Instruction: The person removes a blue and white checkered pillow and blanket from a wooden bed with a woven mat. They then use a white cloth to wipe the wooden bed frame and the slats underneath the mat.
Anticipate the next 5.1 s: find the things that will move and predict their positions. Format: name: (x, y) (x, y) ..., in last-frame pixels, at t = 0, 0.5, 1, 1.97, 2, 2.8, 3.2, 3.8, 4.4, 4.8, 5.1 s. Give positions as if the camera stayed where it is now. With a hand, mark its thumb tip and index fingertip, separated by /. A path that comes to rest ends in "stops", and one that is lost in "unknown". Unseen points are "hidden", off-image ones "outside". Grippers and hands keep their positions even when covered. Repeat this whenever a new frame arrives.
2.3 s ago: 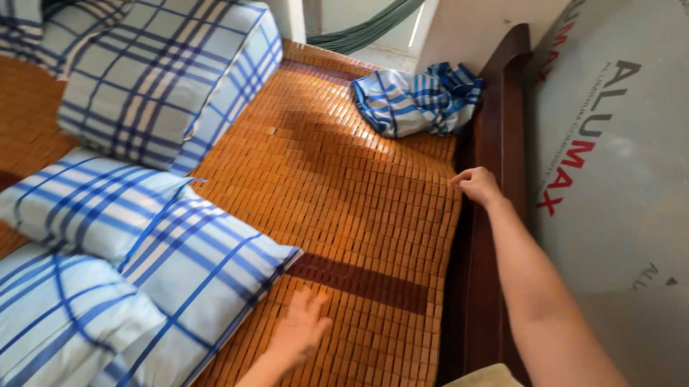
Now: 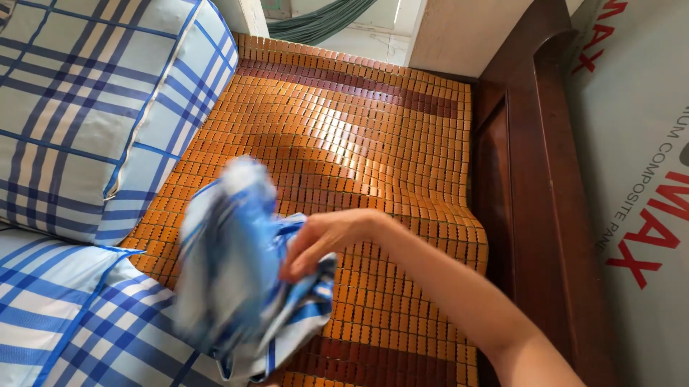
woven bamboo bed mat: (366, 183) (358, 203) (338, 189) outside outside outside outside outside outside outside outside
crumpled blue and white checkered blanket: (250, 274) outside stops
right hand: (302, 245)/(296, 245) (450, 179)/(458, 180) (459, 163)/(472, 150) (349, 285)/(356, 238) (325, 290)/(332, 243) outside unknown

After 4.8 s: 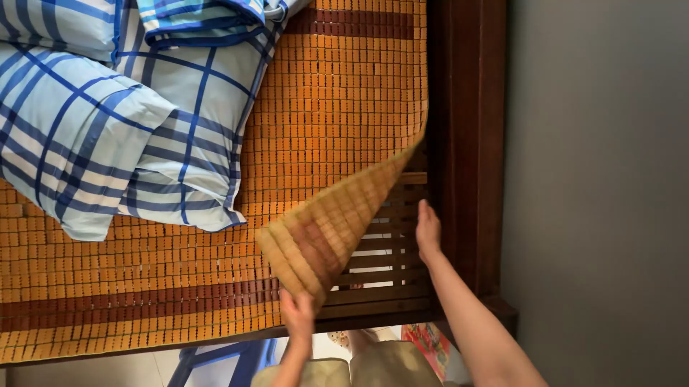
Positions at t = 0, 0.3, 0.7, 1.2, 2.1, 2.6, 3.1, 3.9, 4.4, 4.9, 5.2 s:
woven bamboo bed mat: (301, 172) (287, 186) (293, 185) (293, 185) (293, 185) (293, 185) (293, 185) (261, 196) (260, 198) (209, 151) (251, 212)
left hand: (305, 293)/(301, 282) (329, 325)/(339, 298) (256, 230)/(260, 211) (308, 237)/(313, 209) (296, 289)/(314, 268) (304, 276)/(312, 253) (198, 275)/(166, 274) (193, 286)/(200, 292) (177, 269)/(182, 280) (39, 221)/(49, 250) (206, 356)/(207, 361)
right hand: (421, 202)/(417, 202) (428, 188)/(428, 178) (463, 203)/(493, 167) (465, 197)/(494, 166) (463, 197)/(492, 167) unknown

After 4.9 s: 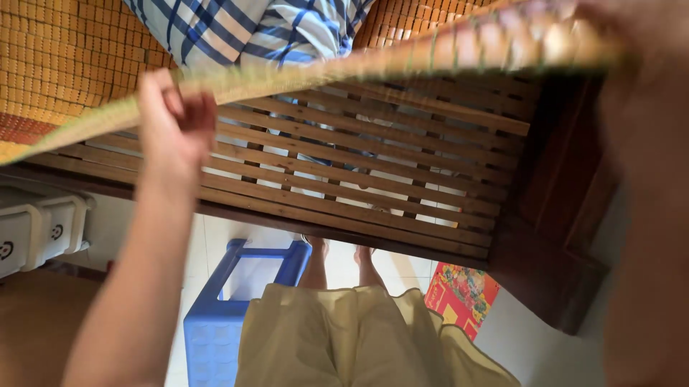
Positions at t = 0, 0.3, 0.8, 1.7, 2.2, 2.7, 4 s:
woven bamboo bed mat: (334, 65) (354, 147) stops
blue and white checkered pillow: (199, 30) (199, 30) (199, 30) (199, 30) (199, 30) (199, 30) outside
left hand: (172, 87)/(177, 120) (272, 290)/(270, 296) (309, 215)/(312, 211) (316, 246)/(319, 235) (231, 226)/(225, 213) (183, 243)/(186, 231) (142, 95)/(149, 92)

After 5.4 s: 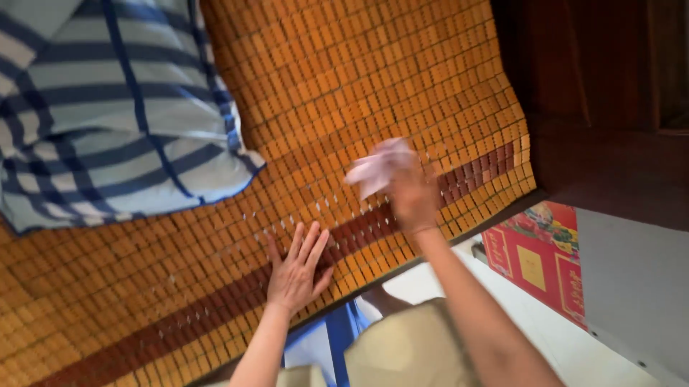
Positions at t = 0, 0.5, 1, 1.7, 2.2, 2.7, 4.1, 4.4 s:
woven bamboo bed mat: (301, 161) (301, 161) (301, 161) (188, 239) (176, 155) (175, 156) (162, 151) (174, 146)
small white wiping cloth: (379, 167) (317, 195) (479, 152) (486, 211) (423, 203) (510, 175) (347, 201) (345, 226)
left hand: (329, 268)/(323, 230) (332, 269)/(327, 234) (333, 280)/(330, 245) (289, 232)/(287, 232) (173, 193)/(180, 196) (183, 199)/(188, 203) (178, 196)/(185, 200) (180, 195)/(186, 196)
right hand: (392, 182)/(390, 158) (362, 204)/(356, 193) (480, 176)/(482, 169) (490, 256)/(489, 253) (434, 250)/(435, 234) (488, 185)/(483, 185) (345, 243)/(341, 242) (369, 246)/(359, 238)

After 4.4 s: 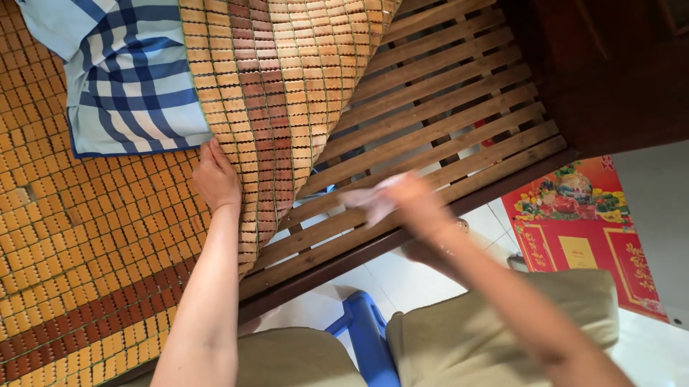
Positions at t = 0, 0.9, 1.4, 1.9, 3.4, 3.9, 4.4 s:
woven bamboo bed mat: (210, 124) (230, 145) (275, 106) stops
small white wiping cloth: (371, 200) (481, 152) (420, 169) (384, 194) (511, 77) (503, 53) (496, 41)
left hand: (214, 138)/(220, 146) (344, 209)/(339, 206) (385, 248)/(361, 197) (387, 238)/(370, 194) (344, 177)/(321, 144) (347, 179)/(320, 145) (349, 179)/(320, 146)
right hand: (398, 202)/(388, 193) (467, 173)/(463, 165) (436, 192)/(432, 183) (405, 206)/(397, 204) (486, 104)/(497, 81) (482, 74)/(487, 64) (468, 55)/(472, 52)

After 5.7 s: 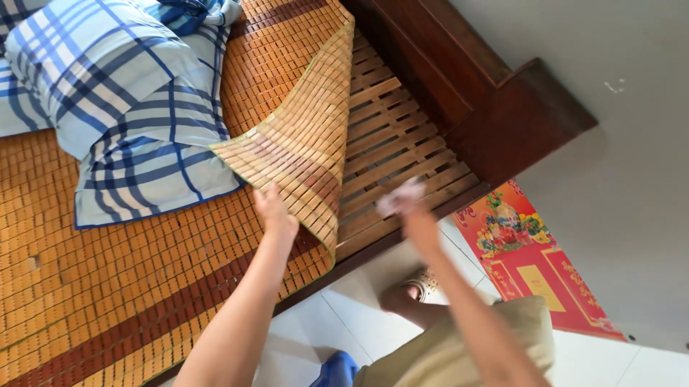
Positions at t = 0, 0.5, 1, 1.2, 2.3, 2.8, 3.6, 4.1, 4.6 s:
woven bamboo bed mat: (221, 210) (191, 227) (172, 232) (172, 232) (234, 215) (249, 186) stops
small white wiping cloth: (401, 198) (415, 175) (320, 154) (337, 138) (441, 197) (439, 187) (292, 215) (384, 162) (397, 77)
left hand: (257, 179)/(265, 167) (274, 179)/(248, 172) (298, 219)/(280, 196) (298, 219)/(275, 193) (379, 189)/(371, 180) (348, 224)/(340, 201) (287, 241)/(280, 214) (282, 232)/(272, 206) (284, 220)/(275, 195)
right hand: (403, 210)/(398, 204) (416, 180)/(415, 173) (319, 183)/(307, 171) (324, 165)/(314, 144) (470, 192)/(464, 174) (467, 182)/(462, 161) (300, 235)/(292, 210) (368, 184)/(383, 160) (408, 94)/(403, 80)

